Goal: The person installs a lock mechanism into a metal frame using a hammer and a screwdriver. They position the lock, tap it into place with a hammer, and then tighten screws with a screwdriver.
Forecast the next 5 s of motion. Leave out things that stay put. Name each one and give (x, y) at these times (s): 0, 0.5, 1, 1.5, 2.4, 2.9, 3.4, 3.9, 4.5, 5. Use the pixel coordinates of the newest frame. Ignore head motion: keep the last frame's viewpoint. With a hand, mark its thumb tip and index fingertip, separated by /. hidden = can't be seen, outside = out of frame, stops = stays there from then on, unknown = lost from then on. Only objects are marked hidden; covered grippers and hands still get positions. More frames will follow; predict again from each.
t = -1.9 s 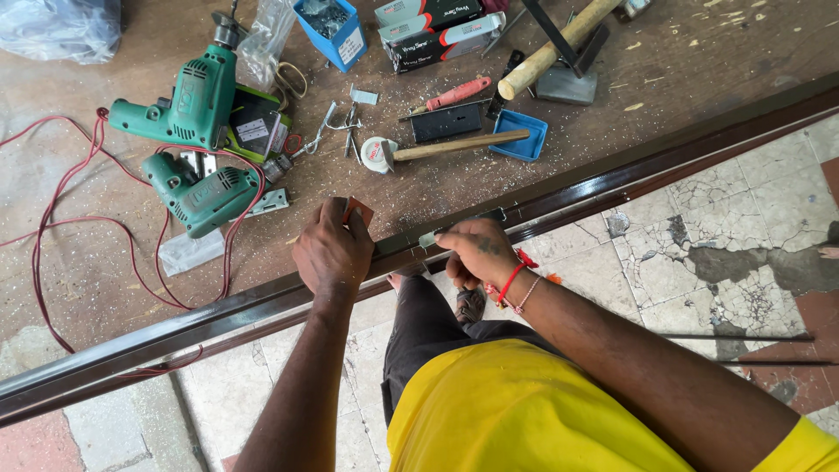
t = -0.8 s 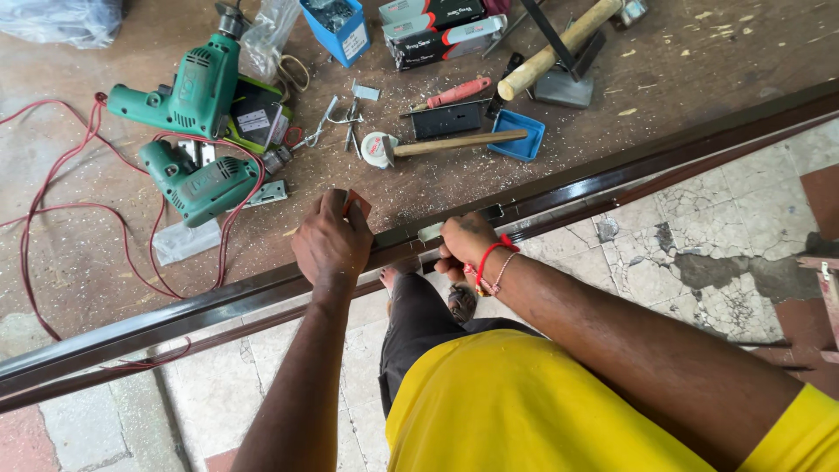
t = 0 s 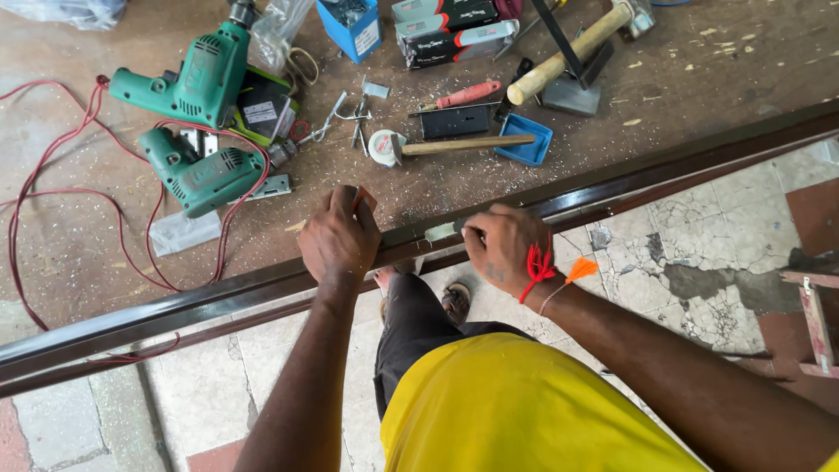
left hand: (360, 199)/(358, 202) (362, 200)/(359, 205) (361, 202)/(357, 208) (363, 201)/(358, 208) (361, 200)/(356, 207) (359, 202)/(357, 207) (359, 201)/(357, 206) (359, 200)/(355, 208) (347, 196)/(321, 183) (452, 250)/(447, 235)
right hand: (467, 232)/(472, 233) (445, 229)/(457, 251) (443, 235)/(449, 248) (465, 231)/(464, 237) (465, 239)/(476, 236) (485, 217)/(489, 219) (471, 231)/(475, 230) (473, 244)/(480, 234) (475, 235)/(481, 233) (493, 243)/(485, 224)

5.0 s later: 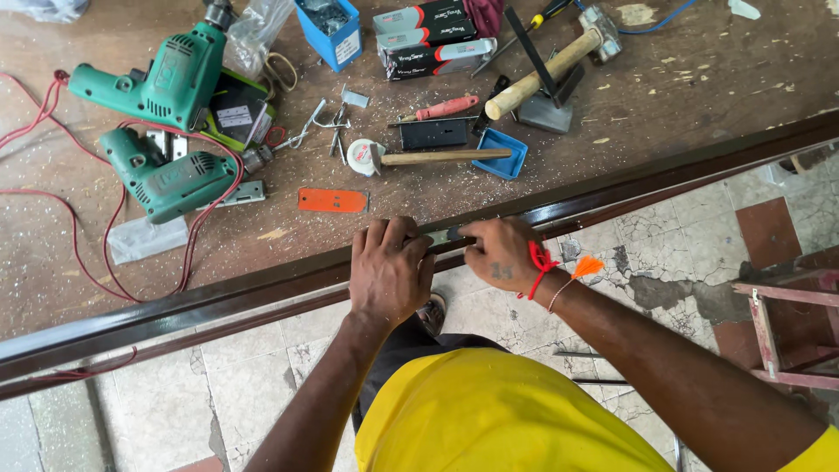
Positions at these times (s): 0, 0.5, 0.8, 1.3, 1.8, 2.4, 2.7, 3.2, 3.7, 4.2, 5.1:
left hand: (430, 256)/(425, 240) (428, 248)/(428, 243) (431, 244)/(428, 240) (430, 255)/(425, 221) (434, 261)/(426, 236) (440, 256)/(430, 214) (434, 239)/(434, 237) (433, 248)/(431, 232) (436, 234)/(434, 231) (423, 244)/(421, 244) (412, 257)/(414, 240)
right hand: (469, 249)/(460, 230) (458, 257)/(453, 234) (458, 245)/(447, 240) (458, 247)/(444, 241) (455, 249)/(445, 242) (448, 246)/(444, 248) (453, 248)/(442, 243) (455, 240)/(455, 251) (463, 247)/(450, 235) (457, 239)/(466, 237) (457, 250)/(458, 239)

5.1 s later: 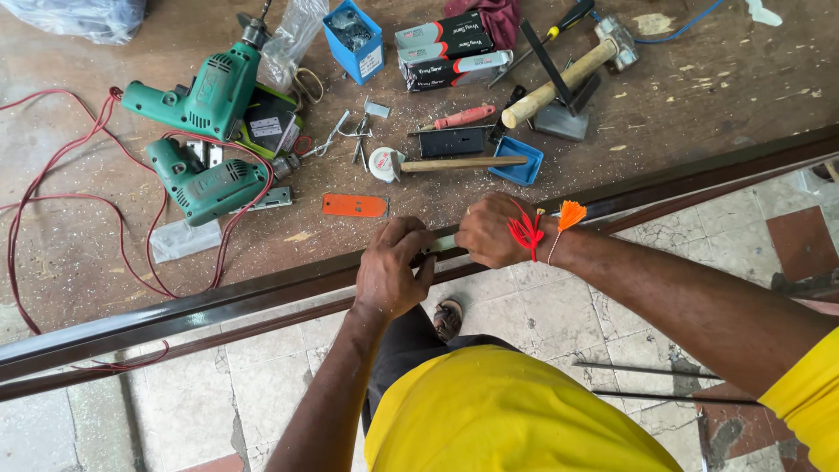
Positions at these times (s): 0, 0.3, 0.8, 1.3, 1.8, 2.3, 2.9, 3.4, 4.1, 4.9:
pink-handled blade tool: (455, 121) (455, 121) (455, 121) (455, 121) (455, 121) (455, 121) (445, 111) (490, 141) (482, 232) (483, 229)
right hand: (474, 254)/(475, 244) (468, 243)/(466, 237) (467, 249)/(473, 246) (482, 246)/(477, 240) (475, 243)/(475, 241) (474, 243)/(464, 229) (472, 114)/(456, 104) (508, 154)/(496, 142) (500, 235)/(488, 223) (497, 227)/(489, 220)

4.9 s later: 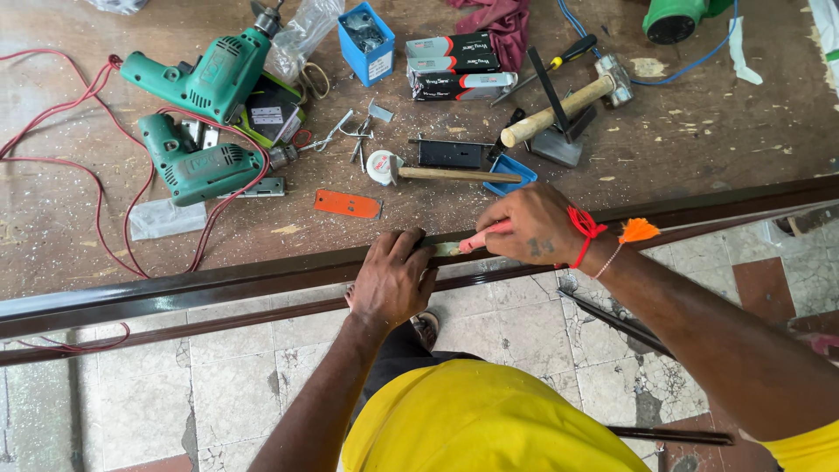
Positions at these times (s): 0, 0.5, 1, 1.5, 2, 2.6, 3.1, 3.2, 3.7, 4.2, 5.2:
pink-handled blade tool: (477, 240) (472, 238) (475, 245) (465, 245) (460, 248) (482, 249) (504, 233) (509, 230) (533, 212) (511, 187) (584, 180)
left hand: (433, 269)/(428, 247) (432, 269)/(427, 247) (432, 269)/(429, 246) (432, 269)/(429, 247) (420, 268)/(422, 245) (428, 289)/(435, 255) (565, 339)/(569, 334) (552, 316)/(554, 308) (421, 237)/(412, 238) (443, 241)/(438, 242) (429, 251)/(425, 237)
right hand: (490, 239)/(483, 232) (478, 241)/(481, 236) (487, 249)/(485, 246) (467, 247)/(471, 246) (474, 258)/(458, 247) (497, 263)/(486, 251) (600, 322)/(602, 323) (580, 306)/(586, 307) (531, 225)/(520, 212) (509, 195)/(508, 181) (580, 184)/(567, 180)

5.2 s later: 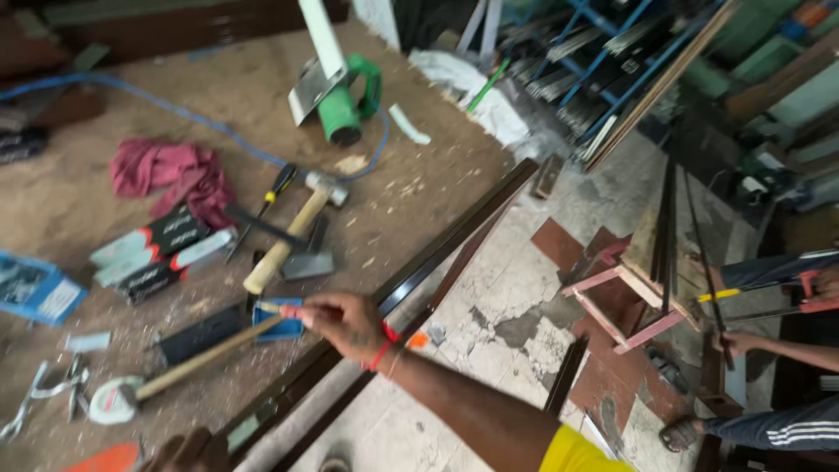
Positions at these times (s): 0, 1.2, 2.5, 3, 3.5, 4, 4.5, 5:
pink-handled blade tool: (296, 312) (314, 343) (252, 383) (246, 431) (221, 436) (220, 427) (221, 410) (236, 413)
left hand: (238, 446)/(224, 436) (228, 458)/(215, 464) (225, 471)/(222, 452) (228, 463)/(218, 452) (227, 463)/(218, 450) (221, 471)/(215, 454) stops
right hand: (301, 313)/(301, 307) (328, 348)/(321, 340) (264, 405)/(254, 385) (263, 432)/(236, 434) (243, 429)/(236, 428) (223, 421)/(230, 414) (223, 399)/(238, 386) (247, 399)/(239, 407)

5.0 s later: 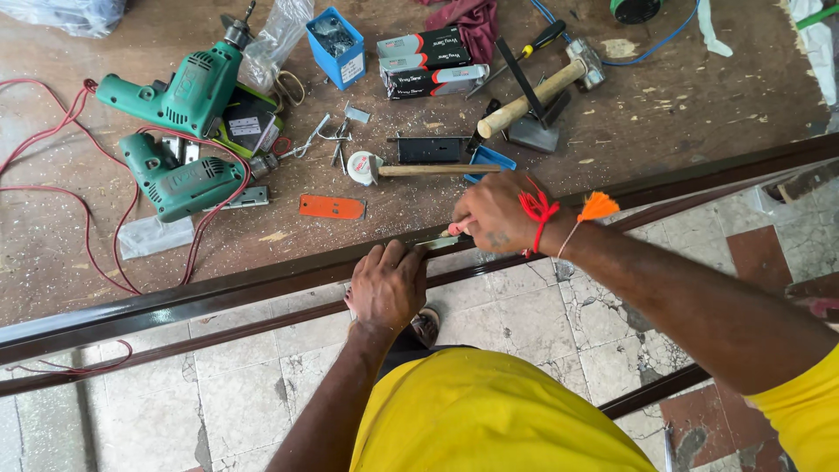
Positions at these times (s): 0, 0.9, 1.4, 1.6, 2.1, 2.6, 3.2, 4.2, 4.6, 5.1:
pink-handled blade tool: (456, 228) (464, 243) (465, 249) (455, 242) (457, 248) (442, 248) (501, 194) (459, 243) (461, 260) (460, 248)
left hand: (425, 263)/(423, 247) (428, 263)/(426, 255) (427, 266)/(426, 255) (430, 267)/(429, 252) (430, 268)/(427, 255) (419, 265)/(405, 241) (428, 247)/(419, 233) (425, 241)/(423, 234) stops
right hand: (472, 223)/(459, 225) (475, 250)/(458, 240) (473, 257)/(454, 247) (470, 245)/(453, 239) (467, 251)/(450, 243) (455, 260)/(439, 248) (510, 203)/(496, 182) (471, 238)/(457, 241) (470, 263)/(455, 254) (469, 253)/(456, 251)

